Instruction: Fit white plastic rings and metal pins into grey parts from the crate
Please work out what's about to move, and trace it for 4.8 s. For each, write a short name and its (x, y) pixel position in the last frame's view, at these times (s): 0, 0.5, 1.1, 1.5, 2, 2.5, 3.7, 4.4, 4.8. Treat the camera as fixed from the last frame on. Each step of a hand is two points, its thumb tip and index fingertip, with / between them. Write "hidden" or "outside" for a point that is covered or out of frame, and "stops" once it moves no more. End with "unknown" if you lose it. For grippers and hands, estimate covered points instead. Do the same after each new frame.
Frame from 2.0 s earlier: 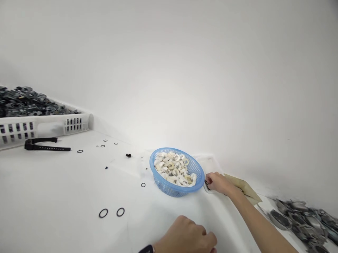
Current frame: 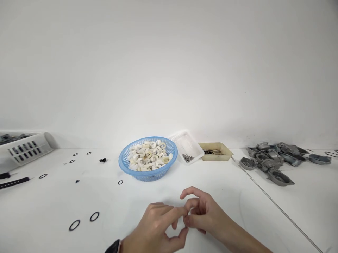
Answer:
thin metal pin: (186, 221) (180, 205) (182, 206) (182, 205) (180, 202) (172, 191) (176, 197) (177, 203) (178, 202)
thin metal pin: hidden hidden hidden hidden hidden (182, 164) (177, 197) (178, 203) (179, 202)
left hand: (180, 224)/(188, 220) (176, 209)/(180, 204) (176, 211)/(180, 204) (176, 209)/(180, 202) (174, 206)/(178, 200) (169, 195)/(172, 188) (173, 200)/(175, 192) (172, 203)/(178, 198) (174, 204)/(178, 197)
right hand: (185, 221)/(181, 200) (191, 167)/(190, 163) (187, 156)/(188, 153) (186, 158)/(187, 154) (185, 154)/(186, 151) (180, 165)/(182, 162) (178, 199)/(179, 189) (178, 205)/(176, 192) (177, 205)/(176, 191)

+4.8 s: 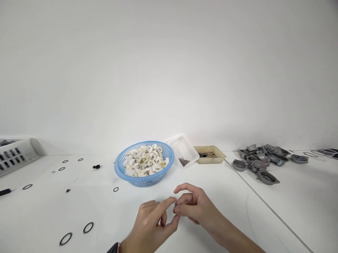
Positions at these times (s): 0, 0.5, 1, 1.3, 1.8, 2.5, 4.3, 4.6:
grey metal carburetor body: hidden hidden hidden (74, 185) (74, 185) (74, 185) (72, 185) (104, 208)
thin metal pin: (176, 207) (175, 207) (174, 207) (176, 208) (176, 207) (169, 200) hidden hidden
thin metal pin: (177, 206) (176, 207) (176, 207) (177, 207) (177, 206) (178, 160) hidden hidden
left hand: (172, 209)/(176, 201) (173, 208)/(176, 203) (174, 209)/(175, 200) (175, 210)/(178, 200) (175, 211)/(177, 200) (170, 202)/(171, 195) (79, 185)/(76, 173) (96, 222)/(120, 187)
right hand: (175, 209)/(174, 195) (177, 206)/(174, 192) (177, 207)/(175, 195) (177, 208)/(176, 193) (178, 208)/(175, 192) (177, 161)/(178, 159) unknown

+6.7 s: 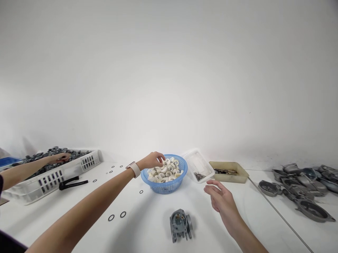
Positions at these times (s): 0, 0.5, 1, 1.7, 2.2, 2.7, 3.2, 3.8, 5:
white plastic ring float: (164, 162) (178, 201) (178, 218) (177, 217) (177, 215) (177, 216) stops
thin metal pin: hidden hidden hidden (186, 208) (184, 209) (185, 210) (184, 213) (184, 215) (185, 217)
left hand: (165, 164)/(165, 162) (180, 206)/(192, 199) (180, 233)/(186, 207) (181, 233)/(183, 211) (181, 226)/(182, 210) (182, 227)/(183, 211) (182, 226)/(183, 212) (182, 225)/(183, 211) (180, 232)/(182, 212)
right hand: (205, 185)/(208, 183) (205, 187)/(208, 183) (200, 193)/(199, 188) (186, 205)/(185, 204) (184, 207)/(184, 207) (184, 207)/(184, 207) (184, 208)/(182, 209) (185, 222)/(184, 213) (188, 225)/(185, 215)

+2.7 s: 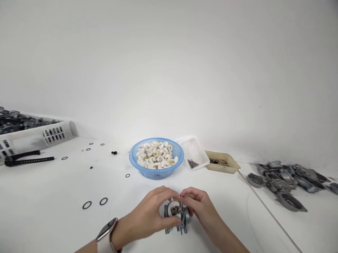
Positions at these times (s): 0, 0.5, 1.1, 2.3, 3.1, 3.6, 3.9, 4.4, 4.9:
grey metal carburetor body: (177, 217) (178, 217) (177, 215) (176, 216) (179, 214) outside outside outside hidden
white plastic ring float: (174, 209) (174, 210) (174, 209) (174, 211) (177, 210) outside hidden hidden hidden
thin metal pin: (181, 202) (181, 205) (182, 207) (183, 210) hidden hidden hidden hidden hidden
left hand: (179, 221)/(181, 203) (179, 220)/(181, 205) (179, 218)/(181, 204) (175, 226)/(180, 205) (171, 200)/(171, 192) unknown
right hand: (181, 199)/(180, 198) (182, 200)/(178, 200) (183, 215)/(181, 205) (186, 218)/(183, 208) (184, 231)/(179, 202) (314, 194)/(322, 190) unknown

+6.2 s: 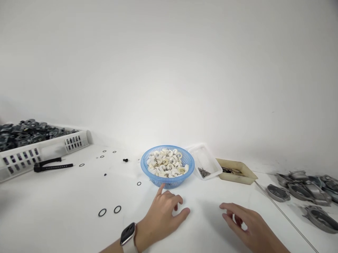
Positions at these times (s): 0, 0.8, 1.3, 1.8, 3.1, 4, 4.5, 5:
left hand: (187, 209)/(184, 210) (189, 213)/(181, 212) (191, 217)/(177, 213) (191, 217)/(177, 212) (189, 213)/(182, 211) (190, 215)/(182, 214) stops

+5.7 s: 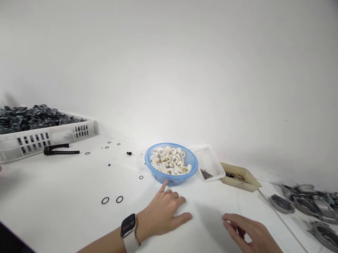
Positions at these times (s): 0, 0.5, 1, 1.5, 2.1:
left hand: (190, 216)/(183, 210) (191, 215)/(186, 207) (190, 213)/(187, 204) (190, 208)/(187, 203) (189, 206)/(187, 203)

